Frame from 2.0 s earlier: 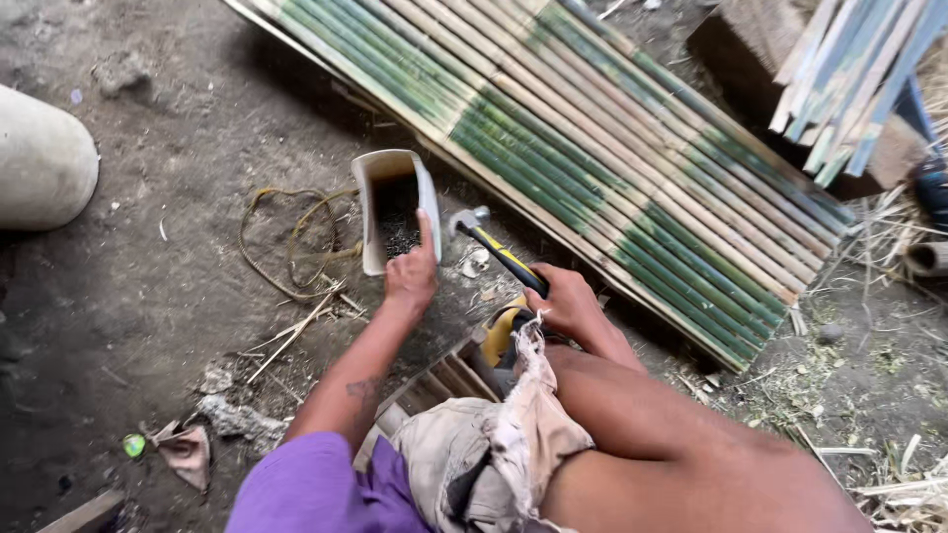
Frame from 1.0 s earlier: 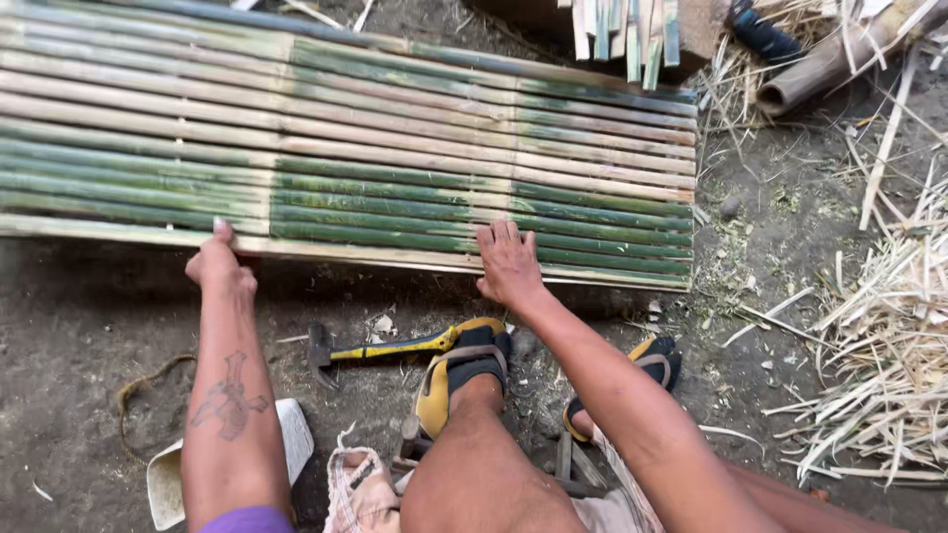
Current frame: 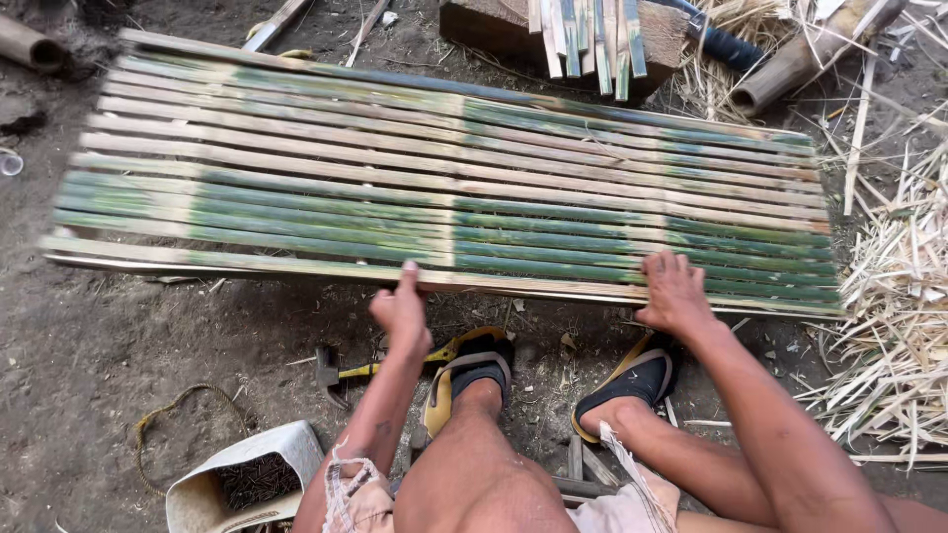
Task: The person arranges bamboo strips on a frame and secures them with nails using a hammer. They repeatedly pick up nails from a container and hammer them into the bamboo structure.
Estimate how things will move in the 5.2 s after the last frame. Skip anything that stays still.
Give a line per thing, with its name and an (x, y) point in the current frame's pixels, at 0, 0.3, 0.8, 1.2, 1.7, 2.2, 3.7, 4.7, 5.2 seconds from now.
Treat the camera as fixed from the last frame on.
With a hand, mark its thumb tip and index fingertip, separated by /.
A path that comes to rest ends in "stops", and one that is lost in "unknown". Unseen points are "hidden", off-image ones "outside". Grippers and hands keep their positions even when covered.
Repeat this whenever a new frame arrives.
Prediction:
claw hammer with yellow and black handle: (370, 369) (370, 369) (370, 369) (370, 369) (370, 369) (370, 369) (388, 352) (498, 306) (602, 299)
white plastic nail container: (246, 481) (246, 481) (246, 481) (246, 481) (246, 481) (246, 481) (252, 469) (306, 255) (314, 256)
bamboo slat panel: (452, 185) (542, 200) (541, 194) (549, 184) (668, 193) (684, 224) (673, 221) stops
left hand: (409, 259)/(399, 290) (493, 269)/(484, 288) (286, 204)/(255, 195) (230, 201)/(166, 210) (374, 252)/(322, 257) (389, 259)/(352, 264) (336, 413)/(330, 425) (304, 258)/(304, 260) (439, 143)/(449, 130)
right hand: (634, 314)/(644, 266) (703, 309)/(714, 266) (625, 274)/(606, 274) (656, 256)/(638, 274) (795, 244)/(755, 241) (720, 283)/(712, 307) (448, 347)/(444, 327) (508, 352)/(515, 357) (595, 347)/(593, 347)

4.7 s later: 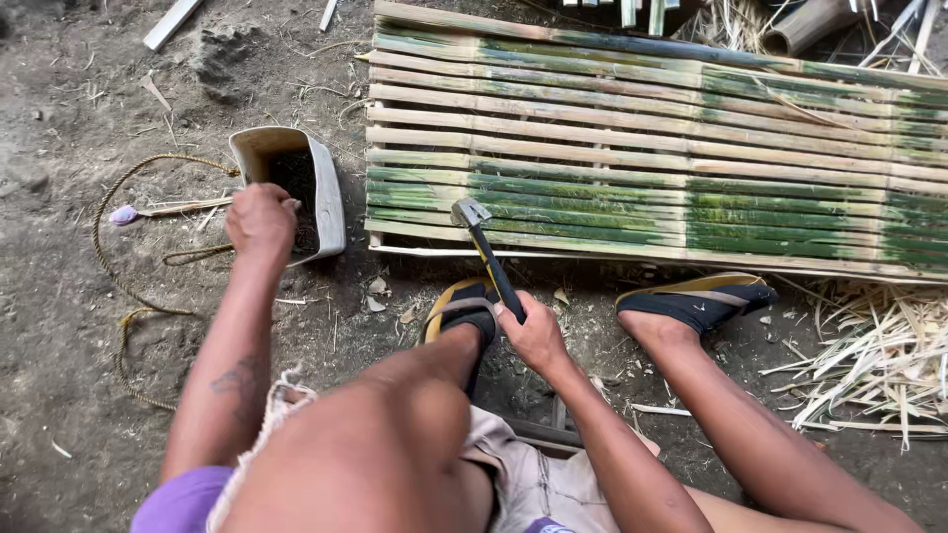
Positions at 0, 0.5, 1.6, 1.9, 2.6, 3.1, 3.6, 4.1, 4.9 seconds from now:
claw hammer with yellow and black handle: (489, 258) (601, 258) (656, 300) (623, 298) (641, 290) (678, 320) (626, 290) (543, 272) (424, 252)
left hand: (292, 198)/(293, 200) (433, 76)/(446, 62) (580, 255)/(582, 250) (575, 258)/(576, 252) (542, 255)/(535, 243) (546, 255)/(541, 245) (550, 255)/(544, 245) (405, 195)/(404, 185) (332, 226)/(336, 225)
right hand: (497, 305)/(505, 311) (585, 305)/(584, 305) (633, 356)/(619, 360) (609, 347)/(605, 358) (632, 347)/(623, 352) (637, 349)/(638, 334) (627, 339)/(625, 335) (564, 311)/(569, 322) (474, 286)/(488, 297)

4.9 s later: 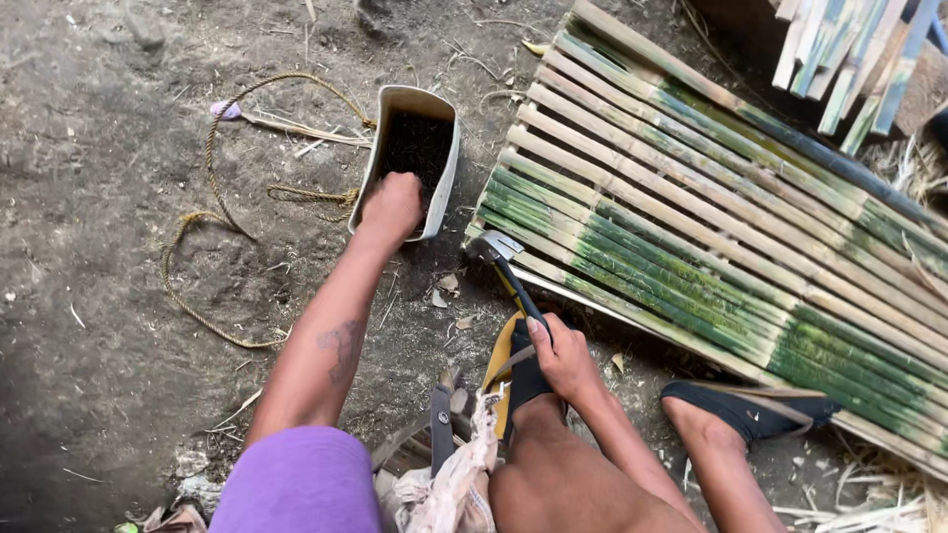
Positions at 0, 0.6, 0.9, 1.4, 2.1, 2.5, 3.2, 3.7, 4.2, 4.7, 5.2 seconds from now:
claw hammer with yellow and black handle: (508, 277) (524, 271) (531, 274) (524, 263) (536, 269) (514, 264) (513, 268) (522, 269) (505, 248) (497, 261) (668, 364)
left hand: (410, 196)/(414, 197) (473, 242)/(470, 231) (475, 230)/(476, 219) (478, 227)/(480, 217) (514, 279)/(528, 259) (516, 279)/(528, 263) (515, 278)/(528, 260) (511, 282)/(527, 260) (415, 191)/(419, 178) (387, 182)/(387, 181) (631, 301)/(640, 294)
right hand: (532, 322)/(538, 335) (543, 314)/(550, 321) (549, 318)/(554, 329) (541, 309)/(549, 319) (554, 316)/(559, 323) (540, 307)/(544, 310) (537, 305)/(543, 306) (541, 305)/(545, 304) (523, 297)/(529, 310) (510, 308)/(512, 326) (648, 409)/(639, 414)

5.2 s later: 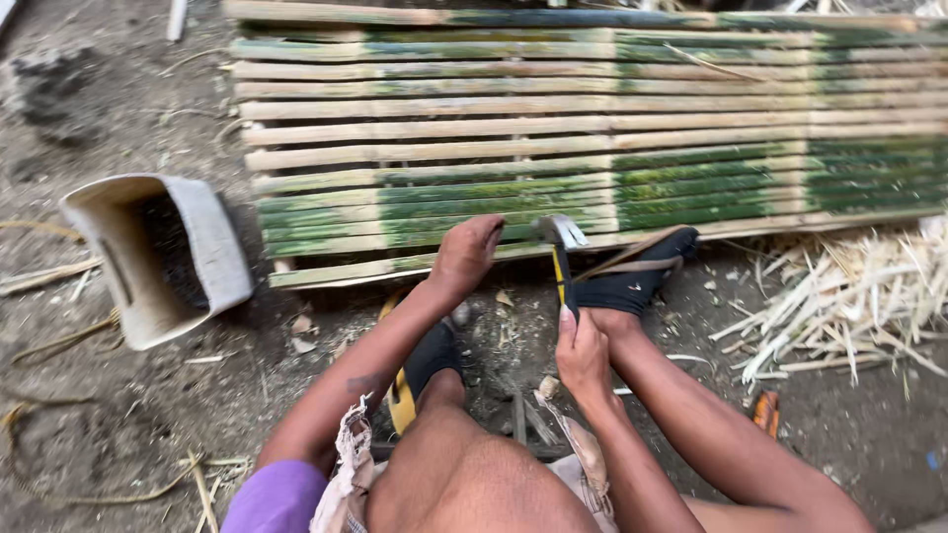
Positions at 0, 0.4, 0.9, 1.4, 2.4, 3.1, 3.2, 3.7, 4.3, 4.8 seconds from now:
claw hammer with yellow and black handle: (560, 261) (563, 274) (559, 277) (569, 280) (580, 274) (582, 276) (580, 290) (577, 276) (413, 268) (315, 268)
left hand: (495, 228)/(498, 218) (520, 235)/(522, 233) (520, 234)/(522, 234) (507, 241)/(502, 236) (464, 242)/(463, 231) (469, 243)/(464, 231) (470, 243)/(465, 231) (473, 243)/(467, 235) (176, 242)/(170, 233) (248, 254)/(247, 256)
right hand: (563, 310)/(565, 317) (571, 320)/(567, 324) (567, 325)/(563, 330) (572, 326)/(566, 333) (585, 334)/(574, 341) (571, 314)/(569, 309) (567, 321)/(568, 311) (572, 316)/(572, 311) (443, 302)/(452, 310) (349, 295)/(374, 302)

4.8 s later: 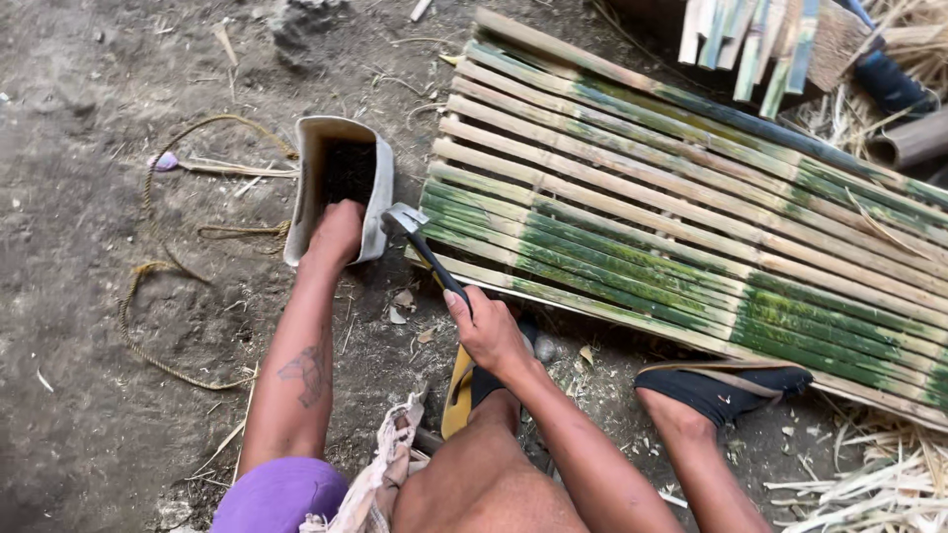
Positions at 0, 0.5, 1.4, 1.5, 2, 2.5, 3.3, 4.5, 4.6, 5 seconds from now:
claw hammer with yellow and black handle: (430, 256) (464, 251) (469, 259) (472, 261) (479, 265) (504, 265) (505, 266) (525, 266) (516, 264) (488, 263)
left hand: (367, 215)/(364, 216) (377, 211)/(368, 206) (415, 226)/(412, 216) (418, 226)/(415, 217) (431, 227)/(426, 214) (425, 249)/(417, 219) (455, 236)/(411, 217) (482, 279)/(494, 244) (482, 279)/(493, 247) (485, 281)/(496, 255)
right hand: (450, 293)/(462, 308) (482, 295)/(490, 314) (489, 298)/(499, 312) (490, 302)/(500, 316) (489, 307)/(496, 311) (515, 306)/(523, 318) (518, 307)/(527, 321) (547, 312)/(555, 330) (536, 311)/(546, 324) (513, 314)/(521, 316)

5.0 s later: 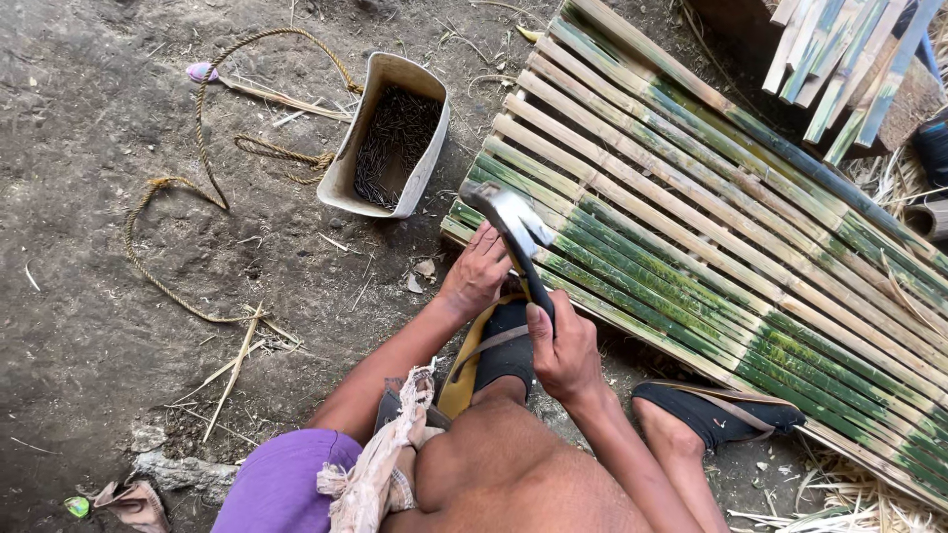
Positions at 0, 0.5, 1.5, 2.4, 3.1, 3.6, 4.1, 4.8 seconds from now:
claw hammer with yellow and black handle: (518, 252) (520, 279) (518, 231) (610, 345) (638, 365) (644, 362) (636, 364) (642, 357)
left hand: (502, 268)/(520, 244) (504, 270)/(524, 235) (407, 125)/(398, 106) (515, 190)/(519, 181) (628, 309)/(629, 304) (624, 305)/(624, 302) (616, 305)/(622, 296) (606, 295)/(605, 289)
right hand: (534, 309)/(539, 311) (527, 293)/(531, 291) (519, 286)/(509, 305) (593, 386)/(576, 399) (620, 405)/(603, 413) (626, 405)/(615, 410) (617, 403)/(606, 411) (628, 397)/(621, 398)

